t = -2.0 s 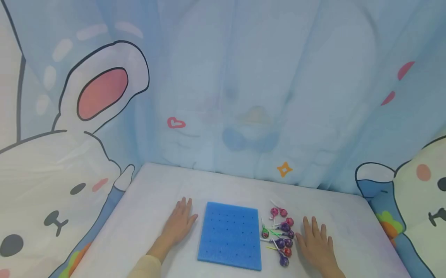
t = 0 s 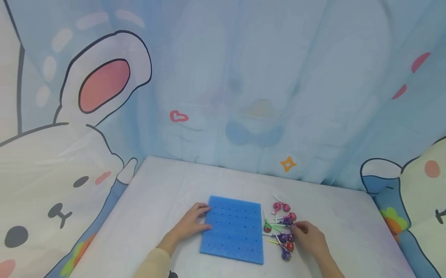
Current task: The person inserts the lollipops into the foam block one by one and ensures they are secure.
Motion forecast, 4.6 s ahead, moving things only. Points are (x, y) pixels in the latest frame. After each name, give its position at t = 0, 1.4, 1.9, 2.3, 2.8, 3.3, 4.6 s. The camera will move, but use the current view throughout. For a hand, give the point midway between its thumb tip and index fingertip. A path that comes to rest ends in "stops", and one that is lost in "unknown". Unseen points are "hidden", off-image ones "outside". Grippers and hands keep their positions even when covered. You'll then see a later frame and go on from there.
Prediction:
red-purple lollipop with green stick: (293, 228) (231, 196) (222, 198) (216, 201) stops
right hand: (305, 223) (243, 194) (233, 196) (228, 198) (228, 197) (229, 196) (284, 212)

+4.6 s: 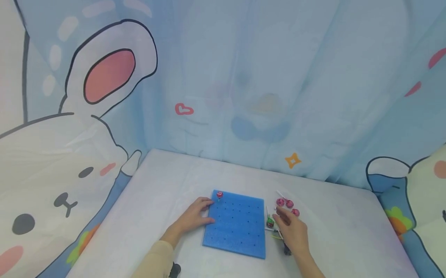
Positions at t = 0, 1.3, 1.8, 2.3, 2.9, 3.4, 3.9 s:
red-purple lollipop with green stick: hidden (293, 232) (293, 230) (292, 217) (272, 203) (256, 197) (247, 196)
right hand: (287, 208) (306, 226) (305, 227) (302, 214) (283, 200) (268, 194) (258, 193)

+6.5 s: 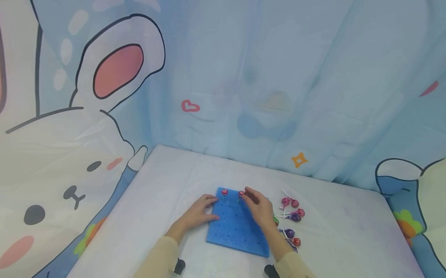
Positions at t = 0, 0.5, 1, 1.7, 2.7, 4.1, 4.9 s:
purple lollipop with white stick: (295, 217) (295, 217) (295, 217) (295, 217) (295, 216) (275, 193) (264, 193)
right hand: (256, 190) (274, 192) (296, 202) (310, 213) (306, 213) (286, 191) (276, 190)

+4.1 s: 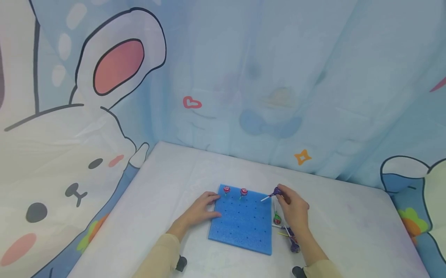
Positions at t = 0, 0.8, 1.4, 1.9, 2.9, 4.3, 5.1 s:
purple lollipop with white stick: (277, 191) (267, 190) (262, 190) (257, 192) stops
right hand: (289, 189) (278, 188) (273, 187) (269, 190) (277, 192) (319, 204) (319, 203)

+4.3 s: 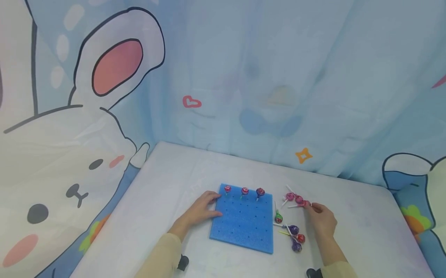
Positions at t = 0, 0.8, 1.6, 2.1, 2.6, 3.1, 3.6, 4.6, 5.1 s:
pink lollipop with white stick: (307, 204) (308, 203) (286, 189) (275, 190) (273, 191) stops
right hand: (321, 203) (321, 201) (296, 188) (286, 189) (284, 189) (284, 191) (282, 190) (305, 190) (315, 199)

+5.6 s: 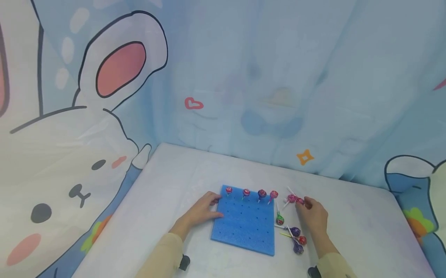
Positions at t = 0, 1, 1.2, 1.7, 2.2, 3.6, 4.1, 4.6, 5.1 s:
pink lollipop with white stick: (300, 201) (299, 195) (295, 192) (277, 190) (255, 189) (232, 196) (228, 196) stops
right hand: (312, 199) (309, 191) (306, 189) (288, 187) (266, 189) (244, 193) (240, 195) (241, 195) (252, 200)

